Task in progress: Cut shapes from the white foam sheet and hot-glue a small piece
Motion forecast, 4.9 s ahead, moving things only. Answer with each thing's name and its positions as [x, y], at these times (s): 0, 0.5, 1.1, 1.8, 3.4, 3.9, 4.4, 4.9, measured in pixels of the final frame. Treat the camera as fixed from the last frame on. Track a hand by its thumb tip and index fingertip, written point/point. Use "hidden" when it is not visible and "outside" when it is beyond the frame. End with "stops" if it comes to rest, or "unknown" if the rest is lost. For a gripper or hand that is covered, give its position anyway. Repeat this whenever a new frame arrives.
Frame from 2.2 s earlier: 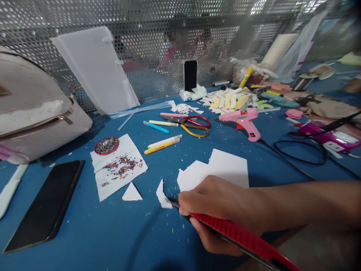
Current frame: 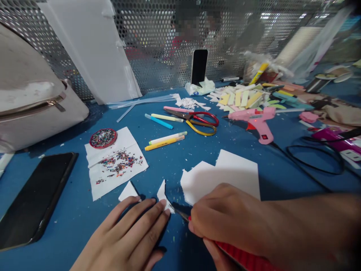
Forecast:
red utility knife: [237, 255] [240, 254] [252, 220] [211, 190] [212, 161] [220, 176] [226, 193] [231, 181]
small angled white foam piece: [164, 196] [164, 199] [163, 199] [161, 199] hidden hidden [160, 184] [159, 185]
right hand: [211, 226]/[214, 242] [211, 266]/[225, 258] [209, 217]/[202, 212] [179, 197]/[167, 182] [179, 199]/[173, 187] [178, 190]/[174, 192] [184, 195]/[178, 201] [186, 187]/[181, 193]

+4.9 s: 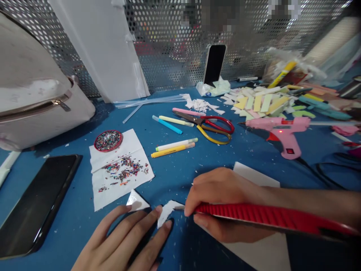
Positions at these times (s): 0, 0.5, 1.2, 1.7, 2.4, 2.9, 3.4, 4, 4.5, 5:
red utility knife: [259, 216] [254, 213] [244, 248] [261, 240] [262, 196] [251, 251] [260, 233] [230, 160] [219, 162] [217, 171]
small angled white foam piece: [168, 211] [165, 209] [165, 210] [166, 210] [166, 210] [165, 210] [165, 211] [170, 219] stops
tiny white foam sliver: hidden hidden hidden hidden hidden hidden [172, 204] [175, 207] [193, 128] hidden
left hand: [162, 254]/[168, 228] [160, 265]/[171, 240] [156, 246]/[168, 224] [164, 251]/[171, 224] [156, 249]/[172, 224] [162, 256]/[173, 225] [155, 247]/[174, 222] [170, 215]/[174, 210] [203, 133]/[185, 131] [221, 94]/[209, 89]
right hand: [198, 212]/[193, 219] [192, 224]/[182, 216] [194, 235]/[185, 228] [202, 230]/[193, 228] [198, 210]/[196, 214] [201, 240]/[199, 238] [208, 218]/[201, 224] [206, 155]/[199, 165] [212, 169]/[209, 176] [209, 186]/[207, 188]

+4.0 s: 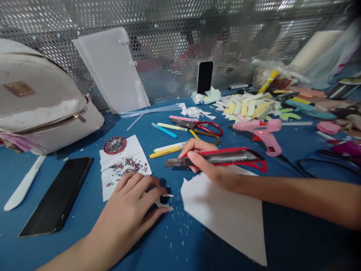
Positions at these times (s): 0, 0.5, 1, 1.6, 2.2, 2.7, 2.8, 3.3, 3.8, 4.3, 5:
red utility knife: [217, 158] [204, 159] [202, 167] [207, 194] [213, 200] stops
small angled white foam piece: [162, 205] [162, 205] [162, 205] [162, 206] [167, 234] [156, 245] [153, 232] [153, 211] [169, 200] [190, 173] [196, 169]
tiny white foam sliver: [168, 196] [176, 131] hidden hidden hidden hidden hidden hidden hidden hidden hidden
left hand: [163, 201]/[166, 198] [181, 133]/[172, 134] [203, 104]/[195, 100] [156, 200]/[159, 196] [148, 215]/[156, 220] [154, 249]/[154, 220] [160, 244]/[152, 207] [159, 216]/[149, 205] [173, 209]/[164, 200] [193, 174]/[182, 171] [202, 173]/[189, 174]
right hand: [188, 151]/[184, 160] [190, 160]/[190, 166] [188, 173]/[189, 177] [183, 205]/[176, 188] [189, 218]/[181, 207] [172, 250]/[168, 217] [165, 242]/[166, 209] [160, 226]/[160, 194] [173, 210]/[168, 191] [201, 185]/[203, 164] [212, 170]/[214, 160]

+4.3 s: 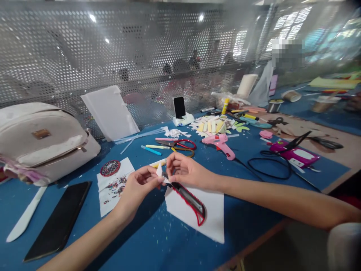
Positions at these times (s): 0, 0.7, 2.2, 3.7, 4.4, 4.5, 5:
small angled white foam piece: [161, 175] [164, 171] [171, 182] [173, 184] [169, 178] [169, 178] [172, 181]
left hand: [166, 177]/[160, 177] [170, 175]/[164, 178] [177, 186]/[168, 187] [183, 193]/[171, 190] [174, 181]/[167, 183] [174, 181]/[167, 182] [178, 185]/[169, 185]
right hand: [168, 181]/[170, 169] [173, 171]/[177, 165] [174, 181]/[178, 175] [175, 178]/[183, 170] [177, 171]/[186, 165] [177, 173]/[186, 166] [175, 175]/[185, 166]

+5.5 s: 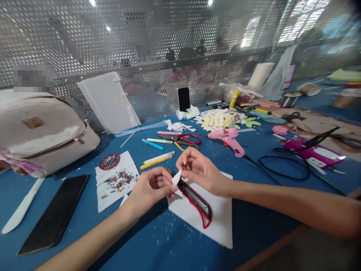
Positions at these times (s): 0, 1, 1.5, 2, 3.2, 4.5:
small angled white foam piece: [177, 180] [146, 160] [142, 151] [142, 153] [159, 184] [141, 193]
pink hot glue gun: [227, 139] [227, 139] [227, 139] [227, 139] [227, 139] [176, 164]
left hand: [183, 188]/[172, 186] [146, 156]/[147, 152] [136, 150]/[137, 146] [136, 149]/[139, 150] [159, 187]/[154, 185] [135, 192]/[133, 190]
right hand: [181, 173]/[188, 167] [153, 133]/[151, 131] [146, 152]/[141, 147] [146, 148]/[142, 144] [196, 183]/[212, 185] [181, 160]/[196, 176]

